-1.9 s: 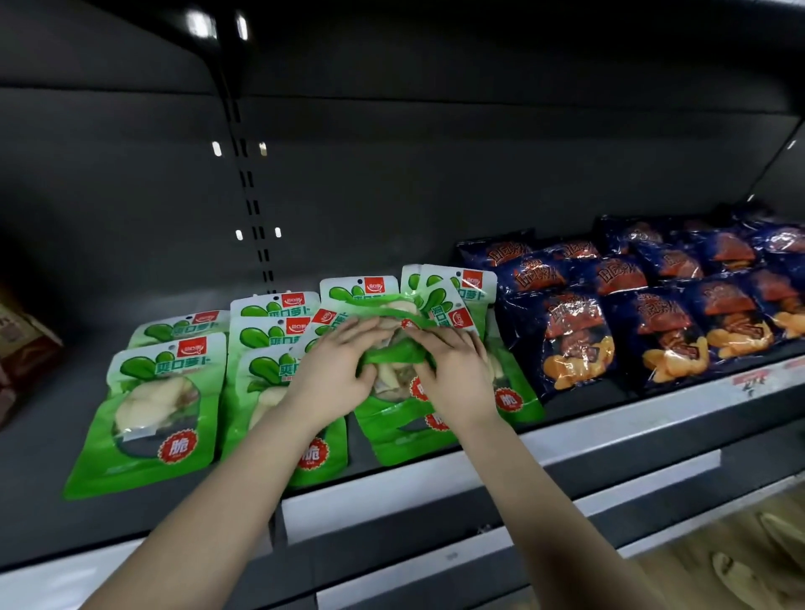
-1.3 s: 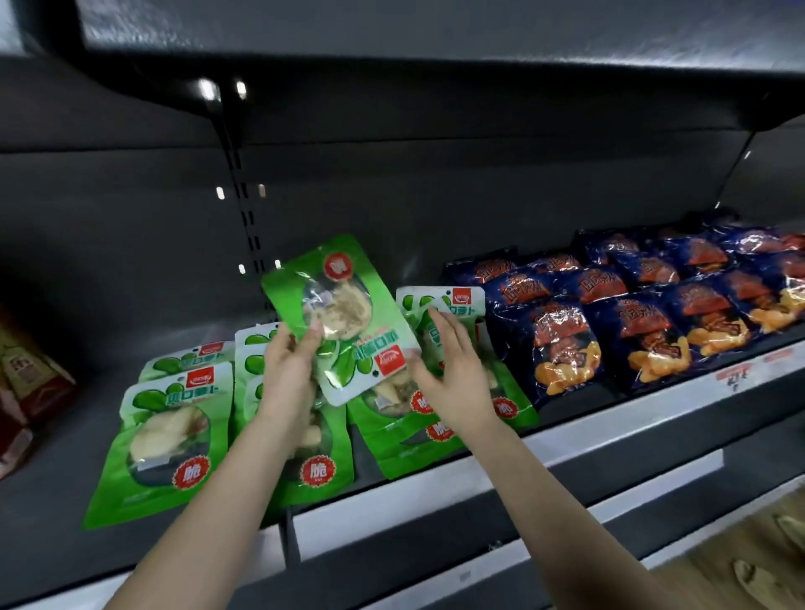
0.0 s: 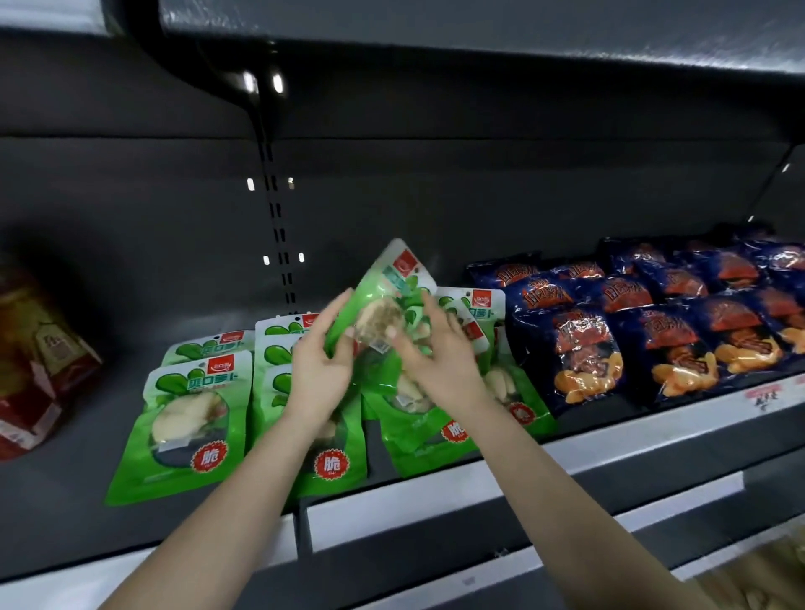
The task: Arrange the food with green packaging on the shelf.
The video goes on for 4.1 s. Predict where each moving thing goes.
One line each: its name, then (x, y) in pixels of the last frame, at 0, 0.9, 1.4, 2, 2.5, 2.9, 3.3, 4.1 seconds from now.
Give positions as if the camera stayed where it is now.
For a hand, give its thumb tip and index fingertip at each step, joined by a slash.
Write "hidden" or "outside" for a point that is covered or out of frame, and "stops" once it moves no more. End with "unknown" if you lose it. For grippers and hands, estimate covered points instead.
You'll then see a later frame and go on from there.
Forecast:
green radish snack pouch: (377, 314) (232, 396) (152, 465) (201, 378) (180, 430) (172, 461) (157, 456) (154, 458)
left hand: (352, 330)/(357, 287) (216, 346)/(204, 305) (107, 430)/(109, 406) (147, 417)/(142, 417) (87, 383)/(102, 372) (163, 421)/(169, 378) (131, 410)/(131, 365) (113, 306)/(132, 333)
right hand: (384, 327)/(413, 291) (256, 350)/(276, 269) (197, 425)/(173, 369) (274, 331)/(233, 276) (248, 376)/(205, 333) (174, 441)/(169, 387) (167, 455)/(162, 404) (139, 484)/(127, 425)

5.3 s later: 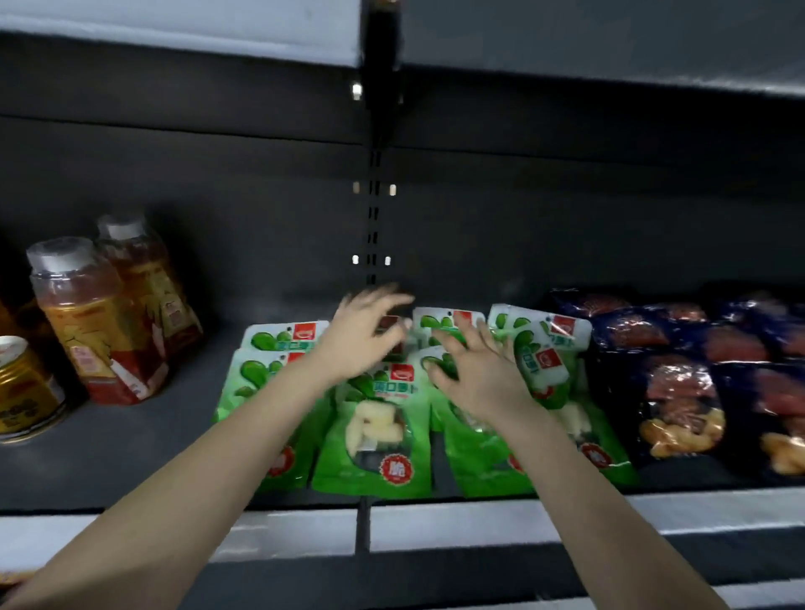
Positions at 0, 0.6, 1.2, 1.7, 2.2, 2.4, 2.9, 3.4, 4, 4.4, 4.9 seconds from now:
green radish snack pouch: (468, 413) (481, 396) (481, 401) (487, 400) (476, 363) (391, 355) (217, 373) (138, 426) (159, 430) (157, 427) (254, 427)
left hand: (411, 318)/(413, 297) (482, 394)/(468, 351) (437, 359)/(437, 331) (441, 339)/(447, 321) (391, 284)/(397, 267) (312, 290)/(325, 278) (164, 354)/(170, 344) (95, 397)/(89, 377) (115, 408)/(127, 392) (121, 415)/(128, 385) (222, 395)/(221, 370)
right hand: (426, 361)/(433, 324) (482, 387)/(492, 357) (498, 383)/(497, 362) (498, 375)/(508, 341) (483, 359)/(498, 321) (402, 354)/(415, 321) (236, 366)/(249, 329) (202, 422)/(219, 346) (223, 416)/(232, 359) (219, 402)/(222, 350) (303, 370)/(291, 327)

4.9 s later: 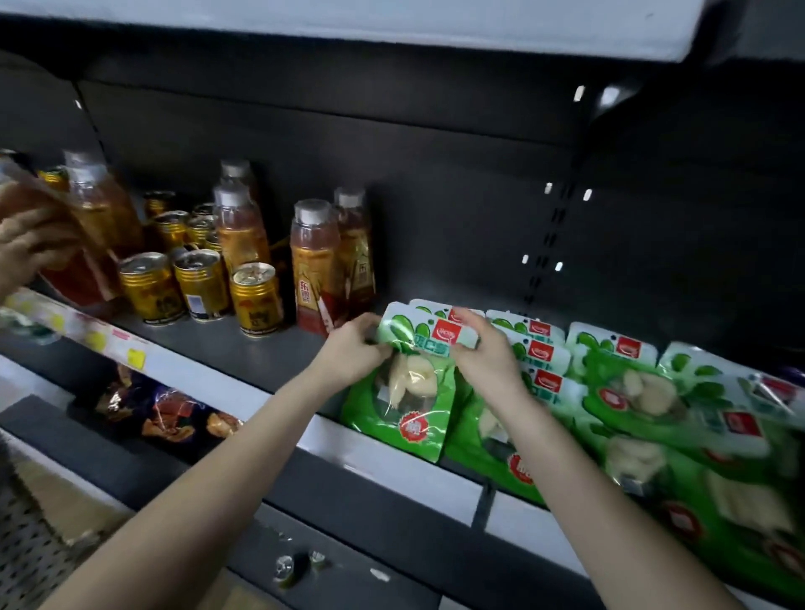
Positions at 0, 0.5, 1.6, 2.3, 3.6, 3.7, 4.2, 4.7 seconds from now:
green radish snack pouch: (409, 381) (415, 384) (419, 391) (403, 386) (423, 391) stops
green radish snack pouch: (657, 400) (657, 400) (657, 400) (657, 400) (657, 400) (654, 394) (653, 393) (710, 416)
left hand: (386, 348)/(388, 328) (389, 367)/(390, 361) (392, 370)/(388, 366) (384, 372)/(379, 357) (564, 365)/(567, 352) (604, 391)/(598, 361) (636, 426)/(630, 382) (682, 367)/(647, 352)
right hand: (456, 347)/(454, 307) (455, 363)/(453, 325) (472, 367)/(469, 332) (443, 381)/(452, 327) (605, 404)/(600, 367) (631, 419)/(632, 378) (637, 433)/(653, 401) (802, 446)/(792, 407)

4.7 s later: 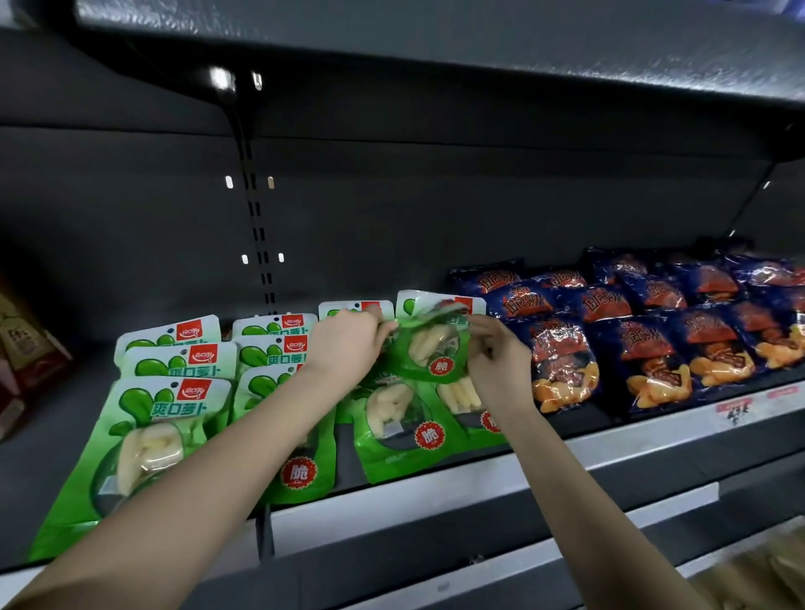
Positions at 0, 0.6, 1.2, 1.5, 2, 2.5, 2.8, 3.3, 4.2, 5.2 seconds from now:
green radish snack pouch: (430, 342) (401, 363) (296, 387) (266, 433) (260, 423) (246, 444) (242, 438) (233, 458) (290, 443) (290, 443)
green radish snack pouch: (434, 306) (434, 306) (434, 306) (434, 306) (434, 306) (434, 306) (434, 306) (434, 306) (426, 340) (423, 351)
left hand: (395, 315)/(373, 312) (408, 343)/(389, 305) (292, 341)/(283, 317) (251, 417)/(249, 375) (257, 404)/(239, 358) (251, 417)/(237, 370) (251, 406)/(236, 355) (260, 407)/(272, 360) (417, 369)/(422, 335) (394, 352)/(392, 314)
right hand: (476, 341)/(465, 316) (438, 353)/(446, 309) (349, 352)/(347, 312) (296, 402)/(314, 343) (290, 399)/(304, 327) (284, 429)/(303, 338) (288, 416)/(308, 329) (283, 415)/(283, 377) (412, 383)/(432, 343) (452, 368)/(467, 326)

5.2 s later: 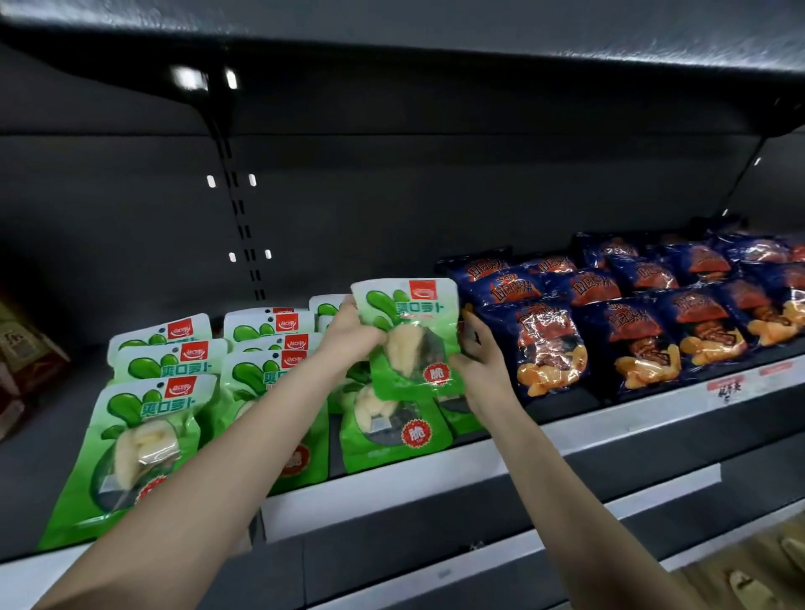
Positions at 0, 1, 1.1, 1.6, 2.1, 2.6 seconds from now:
green radish snack pouch: (409, 340) (420, 343) (422, 347) (390, 374) (366, 400) (364, 397)
left hand: (381, 342)/(379, 305) (385, 407)/(382, 353) (385, 405)/(385, 350) (349, 303)/(343, 274) (334, 326)/(338, 304) (332, 354)/(344, 331)
right hand: (439, 355)/(454, 314) (440, 328)/(440, 315) (443, 334)/(445, 322) (413, 364)/(419, 340) (354, 361)/(364, 302) (322, 406)/(331, 356)

